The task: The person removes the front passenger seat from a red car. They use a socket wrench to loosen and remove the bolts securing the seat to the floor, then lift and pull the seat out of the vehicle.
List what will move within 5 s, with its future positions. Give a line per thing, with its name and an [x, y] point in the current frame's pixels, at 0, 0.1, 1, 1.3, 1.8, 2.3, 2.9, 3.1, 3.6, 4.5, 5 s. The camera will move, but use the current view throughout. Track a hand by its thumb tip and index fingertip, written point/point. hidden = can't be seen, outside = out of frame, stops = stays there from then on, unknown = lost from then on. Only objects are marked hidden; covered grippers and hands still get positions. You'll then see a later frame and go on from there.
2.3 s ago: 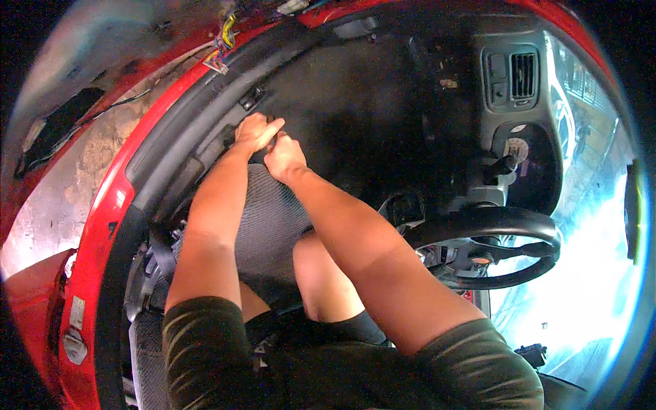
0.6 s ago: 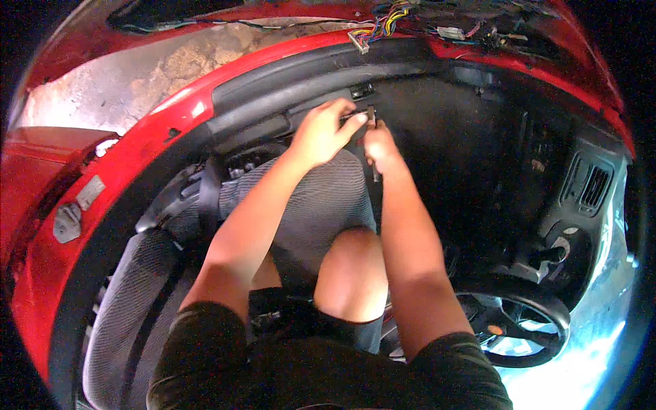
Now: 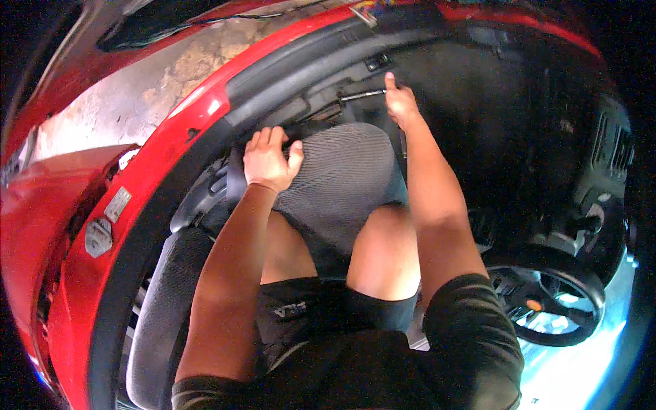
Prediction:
metal socket wrench with extension: [387, 92] [393, 92] [411, 107] [404, 100] [401, 89] [400, 86] [401, 91] [400, 91] [400, 96] [408, 85] [404, 104]
right hand: [386, 75]/[388, 92] [376, 80]/[385, 87] [379, 80]/[384, 97] [384, 79]/[386, 86] [390, 95]/[392, 85] [387, 89]/[388, 77] [388, 97]/[390, 93] [381, 86]/[389, 96] [384, 90]/[390, 95] [408, 81]/[415, 92] [393, 52]/[390, 53]

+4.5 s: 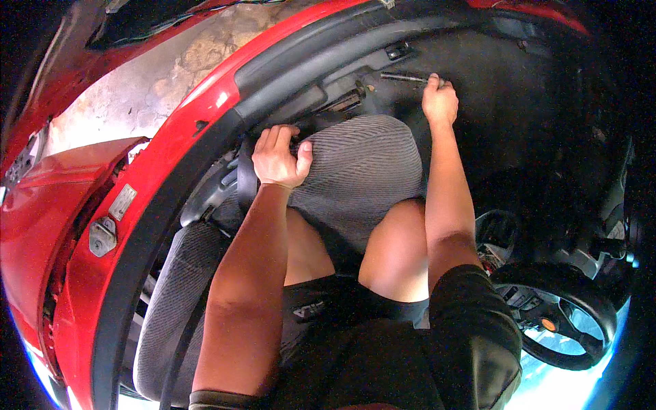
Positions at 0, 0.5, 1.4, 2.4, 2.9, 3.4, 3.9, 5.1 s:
metal socket wrench with extension: [430, 81] [431, 100] stops
right hand: [432, 74]/[439, 86] [416, 43]/[414, 44] [409, 38]/[411, 42] [359, 87]/[360, 88] stops

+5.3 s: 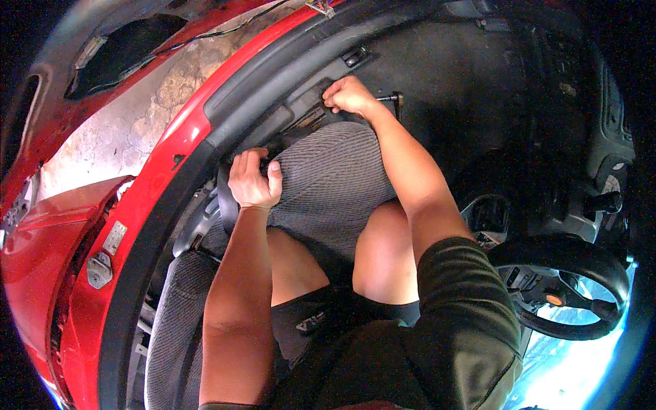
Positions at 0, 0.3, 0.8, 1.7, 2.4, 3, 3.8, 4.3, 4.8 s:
small metal seat bolt: [327, 100] [327, 102] [326, 100] [326, 100] [327, 100] [329, 100] [351, 83] [361, 71] [354, 66]
right hand: [321, 97]/[325, 100] [324, 105]/[329, 105] [319, 95]/[325, 102] [322, 101]/[334, 106] [332, 108]/[333, 106] [326, 100]/[328, 100] [359, 81]/[349, 71] [362, 85]/[360, 38] [368, 75]/[355, 44]

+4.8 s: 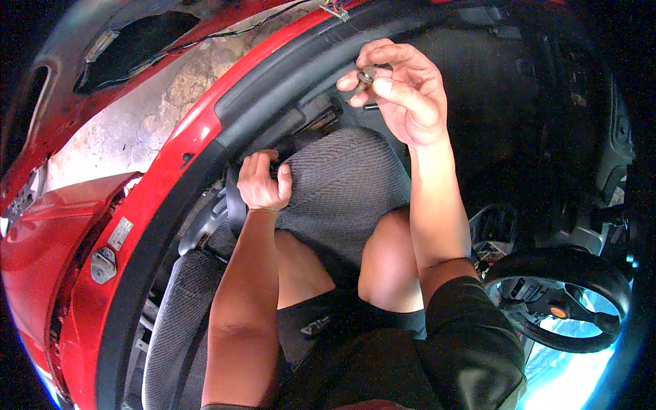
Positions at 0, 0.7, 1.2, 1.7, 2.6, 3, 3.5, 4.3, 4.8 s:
metal socket wrench with extension: [372, 107] [372, 107] [372, 107] [372, 107] [406, 119] [399, 122] [328, 174] [322, 191] [320, 185]
small metal seat bolt: [366, 77] [364, 98] [362, 99] [359, 100] [359, 100] [359, 100] [359, 100] hidden hidden
left hand: [286, 163]/[275, 156] [287, 163]/[275, 156] [287, 162]/[275, 156] [286, 162]/[274, 155] [281, 161]/[273, 153] [284, 162]/[274, 156] [285, 161]/[273, 156] [271, 254]/[253, 254] outside/[275, 399]
right hand: [380, 84]/[367, 51] [368, 90]/[370, 83] [402, 107]/[421, 101] [352, 89]/[362, 83] [394, 123]/[407, 107] [383, 127]/[402, 112] [372, 112]/[383, 111] [370, 103]/[391, 101] [370, 99]/[390, 93]

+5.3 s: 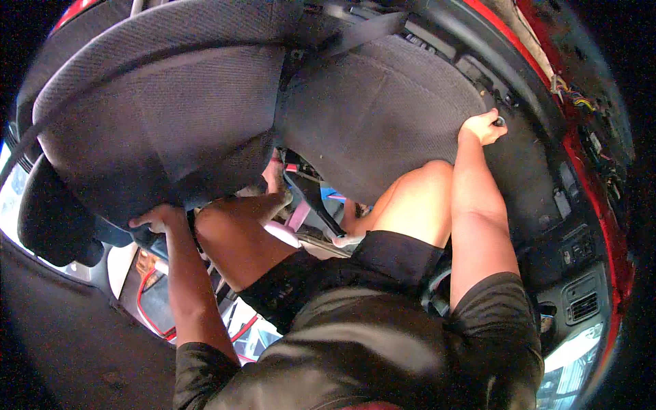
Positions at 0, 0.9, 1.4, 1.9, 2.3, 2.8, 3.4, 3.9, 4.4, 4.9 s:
metal socket wrench with extension: [499, 122] [511, 118] [529, 126] [515, 170] [344, 228] [256, 212] [170, 219] [141, 203] [150, 203] [156, 198]
gray fabric car seat: [272, 108] [272, 108] [272, 108] [272, 108] [272, 108] [272, 108] [272, 108] [272, 110] [282, 119] [330, 148]
left hand: [132, 220]/[157, 215] [131, 212]/[143, 215] [147, 192]/[148, 170] [162, 179]/[150, 170] [178, 183]/[152, 167] [261, 227]/[256, 213] [154, 230]/[144, 196] [129, 197]/[130, 169] [141, 193]/[141, 172] [175, 201]/[183, 187]
right hand: [495, 112]/[497, 123] [505, 109]/[508, 122] [518, 116]/[519, 129] [496, 156]/[512, 171] [321, 244]/[342, 231] [260, 242]/[249, 231] [429, 184]/[439, 167] [433, 184]/[427, 160] [449, 178]/[442, 159] [484, 210]/[478, 192]

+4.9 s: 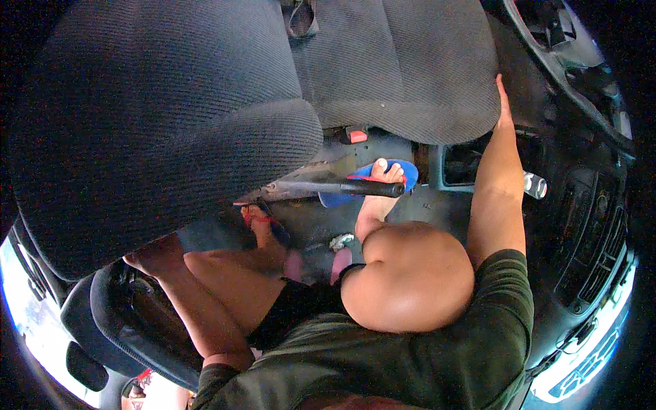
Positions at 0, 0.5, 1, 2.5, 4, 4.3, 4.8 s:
metal socket wrench with extension: [108, 252] [109, 232] [177, 161] [224, 162] [218, 162] [229, 151] [215, 98]
gray fabric car seat: [287, 82] [297, 107] [293, 118] [136, 188] [161, 198] [171, 185] [173, 177]
left hand: [118, 236]/[122, 206] [120, 223]/[126, 203] [184, 194]/[182, 195] [269, 129]/[272, 128] [210, 171]/[200, 177] [226, 160]/[216, 165] [207, 116]/[214, 116]
right hand: [497, 75]/[480, 79] [489, 85]/[507, 95] [381, 152]/[381, 108] [166, 194]/[91, 151] [144, 218]/[93, 161] [151, 212]/[97, 151] [155, 200]/[102, 140]

